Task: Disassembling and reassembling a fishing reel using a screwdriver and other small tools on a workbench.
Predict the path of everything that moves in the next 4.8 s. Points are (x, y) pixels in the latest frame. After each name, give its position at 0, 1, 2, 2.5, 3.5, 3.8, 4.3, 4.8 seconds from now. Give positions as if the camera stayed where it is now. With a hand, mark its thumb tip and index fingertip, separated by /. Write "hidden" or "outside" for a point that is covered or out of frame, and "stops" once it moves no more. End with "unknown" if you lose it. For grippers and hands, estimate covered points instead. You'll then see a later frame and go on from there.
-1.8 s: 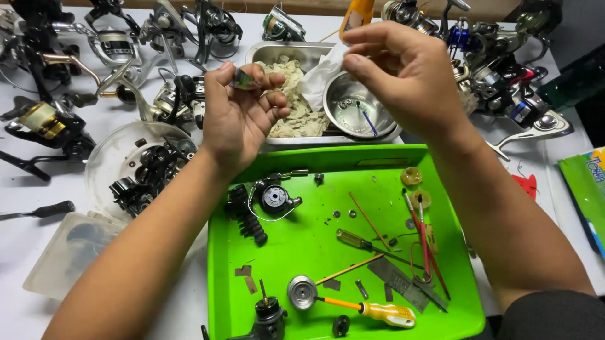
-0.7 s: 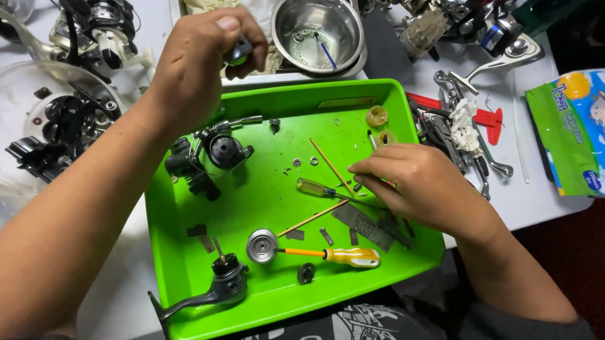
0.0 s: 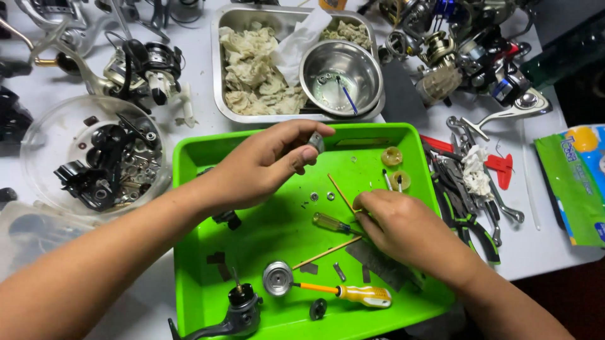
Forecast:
small chrome reel cover: (316, 143) (301, 146) (301, 147) (301, 145) (301, 142) (300, 141) (298, 137) (299, 135)
thin wooden stick: (349, 203) (374, 103) (367, 120) (368, 119) (366, 121) (365, 119) (368, 113) (366, 114)
left hand: (313, 153)/(331, 135) (296, 156)/(311, 133) (297, 154)/(305, 140) (298, 151)/(306, 139) (297, 147)/(304, 139) (298, 145)/(305, 136) stops
right hand: (358, 218)/(363, 213) (347, 117)/(352, 109) (338, 127)/(344, 125) (341, 125)/(346, 122) (337, 126)/(342, 123) (338, 127)/(342, 122) (343, 119)/(346, 114) (338, 122)/(343, 118)

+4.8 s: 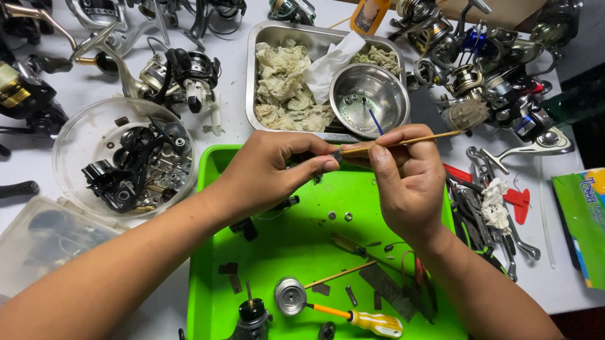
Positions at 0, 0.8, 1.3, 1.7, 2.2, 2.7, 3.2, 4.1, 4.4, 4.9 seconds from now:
small chrome reel cover: (334, 158) (335, 158) (333, 158) (334, 159) (328, 153) (328, 158) (324, 157) (301, 144) (284, 145) (270, 136)
thin wooden stick: (401, 143) (403, 144) (398, 147) (402, 149) (406, 139) (404, 146) (390, 150) (412, 136) (366, 143) (363, 236)
left hand: (334, 165)/(335, 160) (335, 171)/(335, 158) (335, 170)/(335, 160) (336, 170)/(334, 160) (327, 162)/(319, 152) (327, 167)/(343, 143) (326, 166)/(344, 143) (298, 142)/(322, 116) (291, 127)/(309, 121) (278, 100)/(297, 106)
right hand: (377, 149)/(382, 146) (380, 148)/(387, 144) (373, 151)/(381, 150) (377, 151)/(385, 151) (386, 145)/(394, 137) (380, 151)/(387, 147) (364, 156)/(373, 154) (379, 149)/(380, 137) (364, 169)/(349, 155) (372, 257)/(377, 246)

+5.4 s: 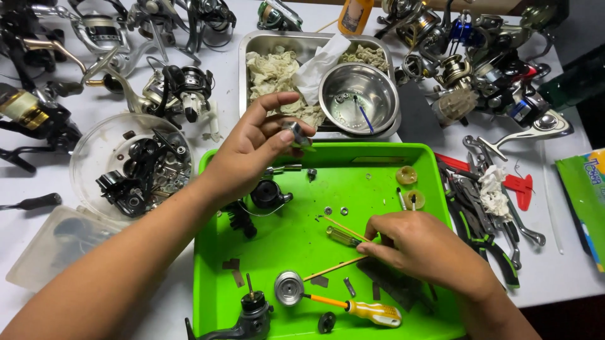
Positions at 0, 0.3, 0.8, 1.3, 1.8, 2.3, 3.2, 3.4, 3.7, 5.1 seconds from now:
small chrome reel cover: (298, 136) (299, 140) (301, 149) (318, 135) (307, 144) (307, 148) (306, 147) (304, 153) (303, 149) (290, 147)
left hand: (290, 136)/(297, 101) (300, 147)/(309, 109) (296, 149)/(308, 107) (290, 131)/(297, 119) (307, 159)/(307, 132) (307, 162)/(305, 136) (305, 159)/(306, 131) (306, 166)/(313, 144) (305, 162)/(313, 138) (305, 158)/(295, 149)
right hand: (362, 251)/(375, 244) (357, 232)/(366, 214) (298, 161)/(307, 142) (322, 146)/(323, 127) (324, 159)/(328, 137) (324, 161)/(325, 140) (322, 161)/(325, 139) (320, 158)/(322, 141) (321, 156)/(329, 140) (295, 170)/(302, 148)

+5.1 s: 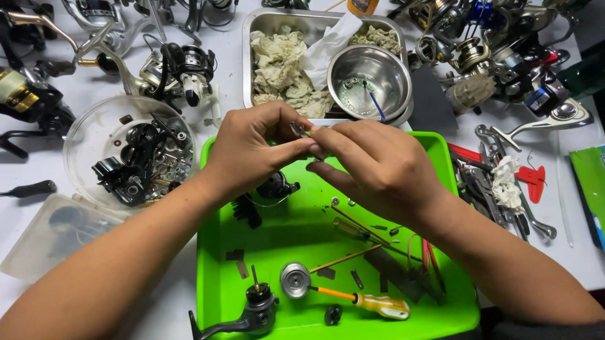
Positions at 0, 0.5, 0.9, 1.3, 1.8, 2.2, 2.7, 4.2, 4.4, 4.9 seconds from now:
small chrome reel cover: (302, 132) (354, 171) (350, 179) stops
black reel body with foot: (258, 311) (258, 311) (258, 311) (260, 308) (266, 288) (331, 144) (321, 151) (319, 144) (322, 143) (332, 139)
left hand: (317, 144)/(307, 134) (280, 102)/(277, 45) (260, 123)/(298, 71) (263, 116)/(301, 95) (268, 112)/(299, 89) (330, 179)/(323, 85) (328, 180)/(335, 105) (326, 170)/(324, 101) (326, 170)/(324, 99) (325, 169)/(320, 94)
right hand: (308, 157)/(317, 133) (359, 180)/(358, 159) (274, 318)/(257, 279) (237, 330)/(252, 308) (248, 314)/(245, 286) (346, 126)/(324, 125) (347, 124)/(314, 133) (332, 159)/(330, 126) (338, 152)/(331, 123) (348, 143)/(339, 118)

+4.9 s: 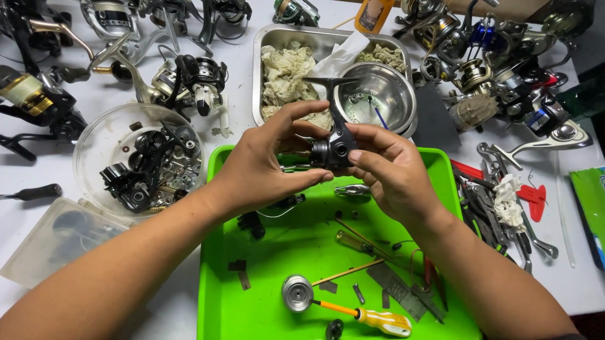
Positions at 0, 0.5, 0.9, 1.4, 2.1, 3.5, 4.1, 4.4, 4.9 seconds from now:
black reel body with foot: (336, 151) (334, 147) (331, 147) (338, 148) (317, 141) (304, 158) (306, 159) stops
left hand: (330, 181)/(328, 107) (328, 174)/(319, 103) (329, 174)/(320, 108) (329, 173)/(322, 101) (326, 156)/(333, 129) (326, 171)/(340, 134) (328, 171)/(337, 144) stops
right hand: (353, 156)/(344, 131) (350, 151)/(344, 123) (355, 150)/(345, 128) (352, 153)/(352, 126) (401, 198)/(389, 174) (390, 223)/(382, 186) (382, 218)/(373, 187) (382, 217)/(373, 188) (380, 218)/(364, 192)

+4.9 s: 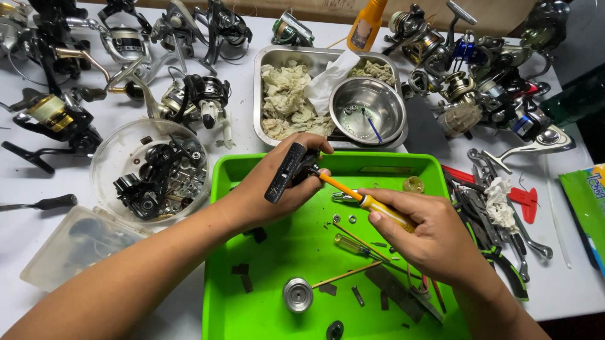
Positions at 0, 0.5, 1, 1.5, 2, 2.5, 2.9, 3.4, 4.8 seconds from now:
black reel body with foot: (303, 167) (305, 174) (305, 180) (305, 182) (306, 183) (309, 185) (315, 181) (304, 170) (300, 196)
yellow-handled screwdriver with orange shaft: (369, 202) (367, 208) (367, 207) (367, 208) (373, 203) (377, 202) (386, 196) (374, 192) (367, 222)
left hand: (323, 174)/(329, 151) (324, 172)/(329, 149) (323, 177)/(325, 160) (318, 183)/(324, 163) (321, 182)/(327, 163) (328, 175)/(329, 158) (329, 180)/(334, 153) (313, 176)/(317, 155) (307, 208)/(306, 185)
right hand: (374, 217)/(359, 194) (372, 216)/(352, 201) (361, 217)/(355, 194) (362, 211)/(361, 191) (364, 206)/(370, 193) (372, 206)/(380, 193) (387, 199)/(382, 198) (383, 198)/(370, 187) (372, 242)/(378, 215)

